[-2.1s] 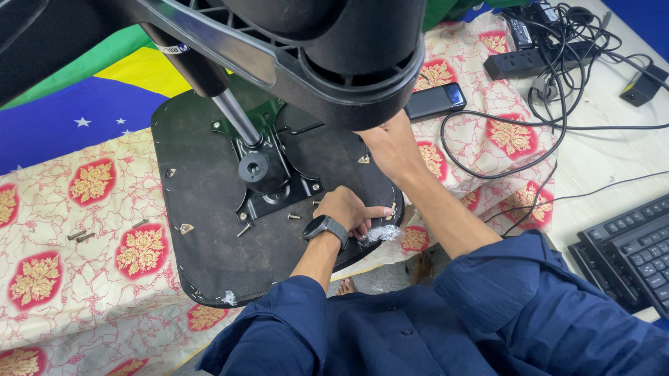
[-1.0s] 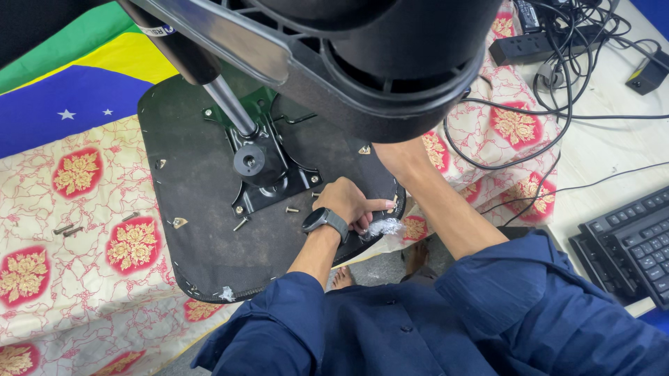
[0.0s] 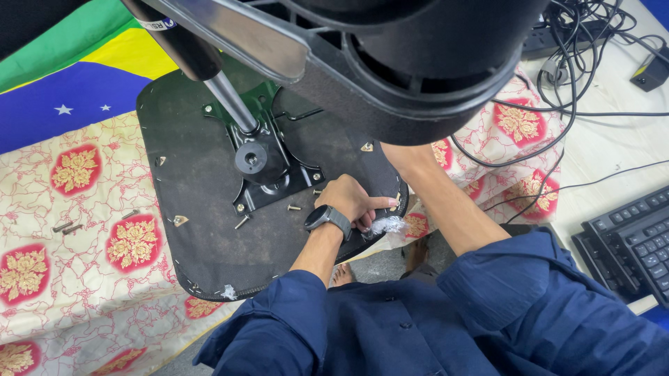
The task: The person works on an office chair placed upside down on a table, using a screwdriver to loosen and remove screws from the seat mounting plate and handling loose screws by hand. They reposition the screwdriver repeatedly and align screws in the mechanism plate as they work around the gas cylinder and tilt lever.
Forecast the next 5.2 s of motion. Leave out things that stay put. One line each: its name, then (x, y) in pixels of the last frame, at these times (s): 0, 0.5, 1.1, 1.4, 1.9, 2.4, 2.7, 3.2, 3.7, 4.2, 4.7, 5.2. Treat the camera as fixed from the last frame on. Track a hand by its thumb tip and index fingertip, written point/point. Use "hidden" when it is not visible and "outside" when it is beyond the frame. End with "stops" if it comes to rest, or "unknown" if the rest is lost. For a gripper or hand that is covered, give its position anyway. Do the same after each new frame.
right hand: (374, 121)/(376, 111) (362, 117)/(364, 114) (370, 122)/(371, 110) (354, 115)/(353, 105) (364, 123)/(364, 110) (379, 118)/(381, 101) (384, 120)/(385, 106) (349, 129)/(360, 115) (352, 127)/(353, 130) (346, 126)/(360, 103) (358, 123)/(360, 116) (350, 119)/(368, 106)

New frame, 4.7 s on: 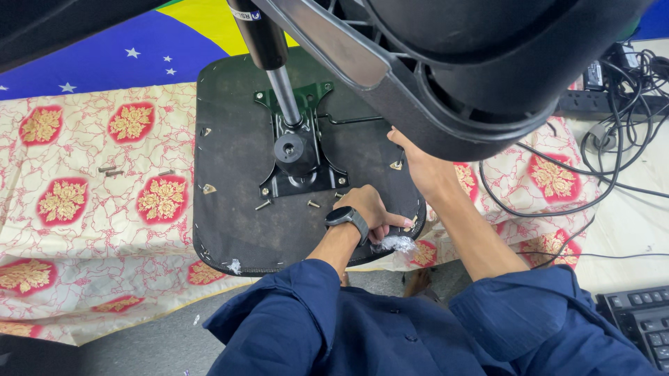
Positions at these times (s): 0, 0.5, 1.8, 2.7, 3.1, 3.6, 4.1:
black-handled screwdriver: hidden hidden (421, 148) (410, 148) (428, 146) (422, 133) (426, 146)
right hand: (392, 135)/(395, 128) (386, 128)/(405, 121) (389, 152)/(401, 125) (379, 149)/(403, 145) (395, 134)/(415, 143) (402, 132)/(412, 129) (393, 136)/(419, 141)

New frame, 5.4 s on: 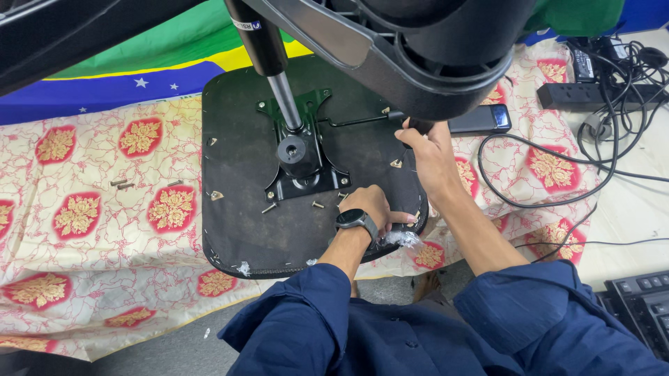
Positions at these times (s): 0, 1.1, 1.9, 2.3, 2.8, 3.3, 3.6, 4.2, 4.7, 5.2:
black-handled screwdriver: (417, 127) (443, 125) (473, 148) (436, 155) (425, 157) (422, 159) (412, 162) stops
left hand: (412, 221)/(383, 231) (394, 194)/(378, 200) (308, 188)/(303, 184) (272, 202)/(266, 197) (298, 203)/(289, 198) (316, 203)/(306, 199) (305, 199)/(300, 194) (317, 199)/(316, 187) (323, 203)/(325, 191) (344, 204)/(335, 195)
right hand: (400, 131)/(409, 122) (428, 119)/(439, 109) (475, 127)/(477, 132) (430, 136)/(435, 137) (418, 140)/(424, 140) (415, 141)/(421, 142) (406, 142)/(414, 144) (400, 143)/(407, 147) (404, 145)/(411, 146) (407, 143)/(412, 146)

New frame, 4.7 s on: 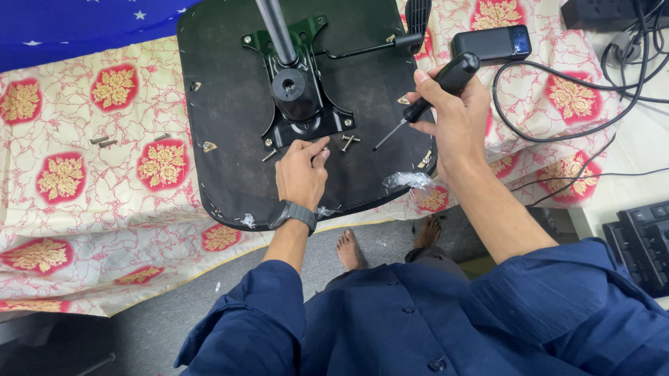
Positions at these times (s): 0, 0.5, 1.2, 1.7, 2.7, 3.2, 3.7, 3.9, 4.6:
black-handled screwdriver: (428, 99) (429, 99) (429, 96) (526, 89) (461, 91) (444, 93) (427, 104) (418, 102) (319, 122)
small metal screw: (347, 144) (347, 144) (345, 146) (363, 143) (369, 136) (365, 141) (365, 147) (358, 148) (259, 125)
left hand: (325, 152)/(326, 139) (349, 151)/(338, 142) (345, 147)/(343, 146) (364, 147)/(360, 143) (374, 135)/(361, 143) (355, 143)/(360, 133) (361, 147)/(354, 141) (353, 150)/(349, 141) (264, 125)/(259, 124)
right hand: (420, 75)/(427, 77) (422, 72)/(427, 76) (422, 72)/(428, 75) (536, 50)/(541, 65) (458, 59)/(462, 66) (431, 63)/(437, 67) (409, 76)/(414, 81) (397, 73)/(406, 78) (290, 112)/(303, 112)

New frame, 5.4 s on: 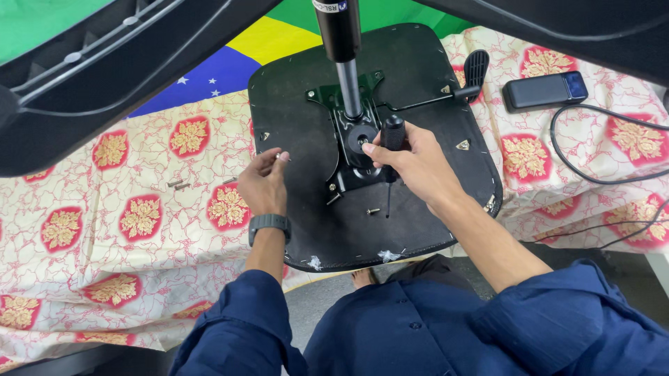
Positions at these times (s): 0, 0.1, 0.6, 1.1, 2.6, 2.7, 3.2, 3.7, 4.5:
black-handled screwdriver: (391, 162) (392, 160) (387, 157) (380, 155) stops
small metal screw: (282, 154) (270, 147) (265, 137) (264, 139) (255, 132) (256, 134) (259, 132) stops
left hand: (283, 155)/(277, 151) (273, 149)/(266, 145) (267, 143)/(260, 137) (266, 141)/(259, 135) (256, 133)/(257, 124) (259, 134)/(257, 128) (259, 133)/(263, 127) stops
right hand: (368, 148)/(376, 151) (368, 148)/(378, 151) (362, 145)/(372, 147) (354, 143)/(366, 146) stops

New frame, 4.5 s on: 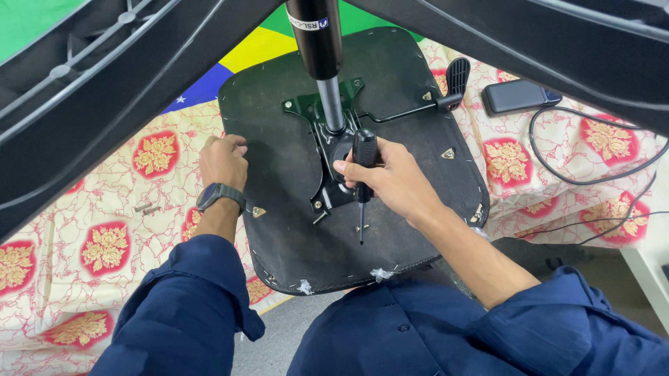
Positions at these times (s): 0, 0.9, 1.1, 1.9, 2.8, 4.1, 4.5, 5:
black-handled screwdriver: (364, 181) (363, 182) (363, 182) (365, 170) (321, 173) (189, 119) (189, 120) (196, 116)
left hand: (239, 148)/(242, 140) (238, 157)/(246, 139) (245, 145)/(241, 140) (275, 140)/(273, 129) (317, 147)/(316, 146) (159, 98)/(155, 96) (160, 99)/(155, 96) (170, 91)/(169, 91)
right hand: (338, 166)/(350, 170) (337, 166)/(349, 171) (338, 166)/(350, 171) (332, 155)/(341, 155) (321, 185)/(330, 125) (377, 192)/(371, 185) stops

